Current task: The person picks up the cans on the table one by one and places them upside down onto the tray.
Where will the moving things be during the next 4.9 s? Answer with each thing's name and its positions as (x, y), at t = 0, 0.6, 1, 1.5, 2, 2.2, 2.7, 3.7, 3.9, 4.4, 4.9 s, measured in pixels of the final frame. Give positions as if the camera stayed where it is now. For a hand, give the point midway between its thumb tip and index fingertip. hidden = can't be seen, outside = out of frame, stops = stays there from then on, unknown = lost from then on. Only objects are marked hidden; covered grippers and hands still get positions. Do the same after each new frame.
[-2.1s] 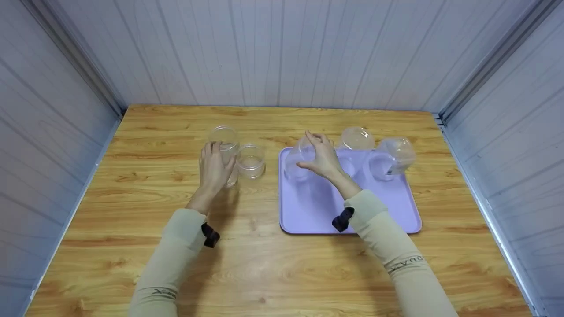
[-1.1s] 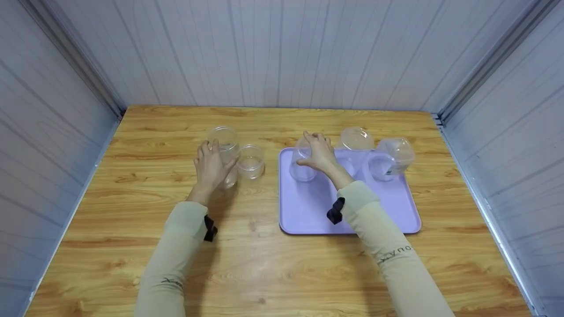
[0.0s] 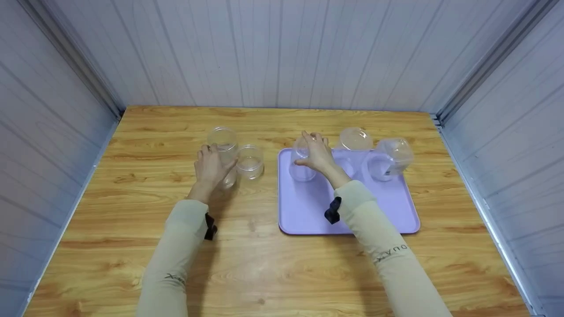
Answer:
frosted plastic jar: (222, 171) (222, 171) (222, 171) (228, 173) (236, 175) (241, 176) (250, 178) (271, 185) (275, 187) (286, 188) (291, 191)
left hand: (224, 151) (223, 151) (222, 151) (228, 153) (234, 154) (237, 155) (242, 154) (254, 166) (255, 170) (263, 174) (267, 176)
right hand: (296, 145) (295, 142) (297, 140) (298, 140) (301, 144) (303, 146) (306, 153) (303, 173) (302, 177) stops

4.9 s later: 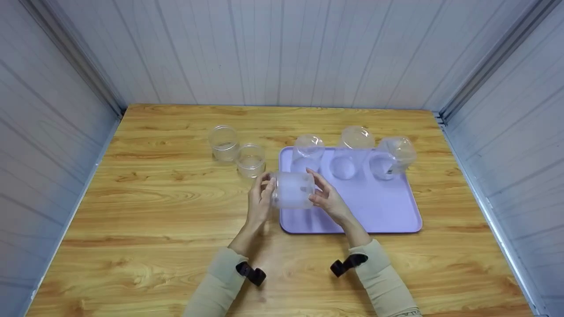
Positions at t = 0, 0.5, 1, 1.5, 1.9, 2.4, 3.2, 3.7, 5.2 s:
frosted plastic jar: (293, 190) (293, 191) (296, 190) (301, 191) (311, 192) (323, 195) (349, 197) (368, 198) (398, 198)
left hand: (269, 175) (269, 177) (271, 174) (269, 174) (262, 171) (254, 161) (254, 153) stops
right hand: (304, 179) (304, 182) (307, 180) (312, 180) (319, 180) (324, 184) (346, 186) (365, 184) (392, 186)

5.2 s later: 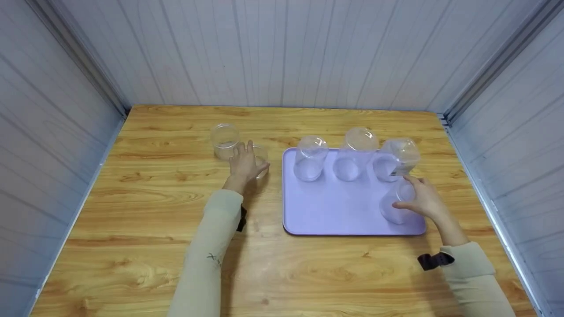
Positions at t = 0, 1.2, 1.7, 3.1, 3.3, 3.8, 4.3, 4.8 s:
short clear plastic jar: (255, 162) (253, 163) (256, 166) (264, 171) (265, 172) (271, 177) (281, 182) (291, 185)
left hand: (257, 150) (254, 152) (254, 151) (255, 159) (255, 161) (261, 165) (269, 171) (278, 172)
right hand: (396, 188) (396, 187) (393, 184) (369, 177) (363, 177) (355, 176) (340, 182) (329, 185)

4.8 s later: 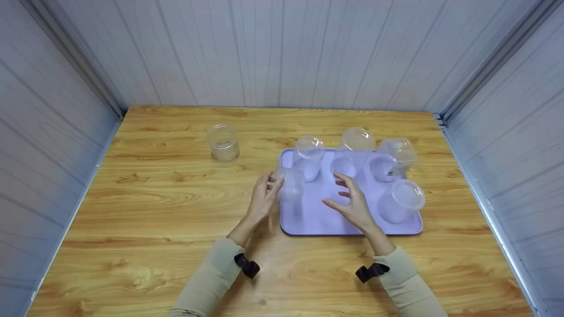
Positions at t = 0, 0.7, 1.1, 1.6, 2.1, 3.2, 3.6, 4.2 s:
short clear plastic jar: (288, 185) (303, 191) (308, 193) (310, 195) (309, 196) (327, 205) (332, 208) (347, 209)
left hand: (275, 172) (289, 178) (297, 179) (299, 181) (300, 183) (271, 172) (260, 161) (242, 145)
right hand: (326, 185) (317, 188) (313, 192) (314, 191) (314, 192) (322, 198) (326, 201) (340, 201)

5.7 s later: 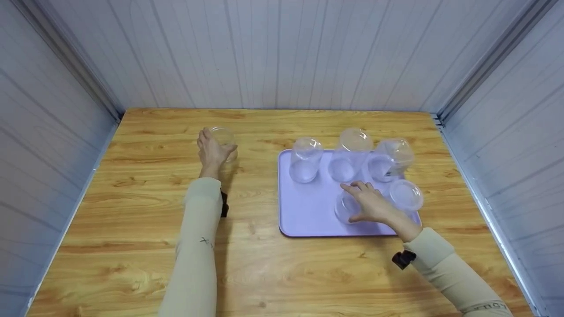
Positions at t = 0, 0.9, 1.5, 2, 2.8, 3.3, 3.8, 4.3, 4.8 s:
wide clear plastic jar: (221, 144) (221, 144) (221, 146) (227, 152) (243, 157) (253, 162) (261, 171) (273, 178) (286, 183)
left hand: (218, 133) (218, 133) (219, 135) (223, 139) (238, 145) (247, 152) (252, 162) (261, 170) (269, 174)
right hand: (342, 201) (339, 202) (339, 201) (335, 196) (327, 186) (328, 180) (325, 179) (319, 182) (313, 184)

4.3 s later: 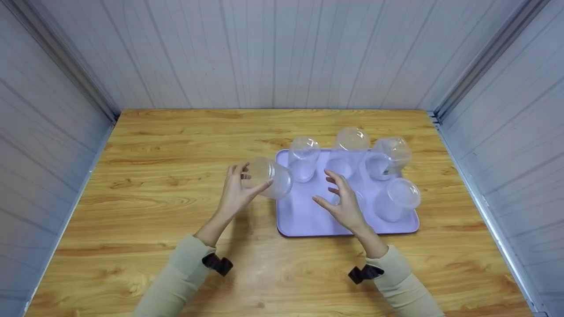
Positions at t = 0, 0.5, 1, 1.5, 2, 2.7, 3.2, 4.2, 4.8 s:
wide clear plastic jar: (270, 178) (283, 183) (291, 185) (296, 187) (299, 188) (300, 190) (304, 194) (309, 203) (307, 202)
left hand: (258, 170) (266, 175) (272, 177) (277, 179) (280, 179) (270, 174) (257, 175) (247, 165) (242, 152)
right hand: (316, 182) (310, 184) (309, 182) (312, 179) (312, 179) (313, 181) (311, 185) (300, 194) (295, 193)

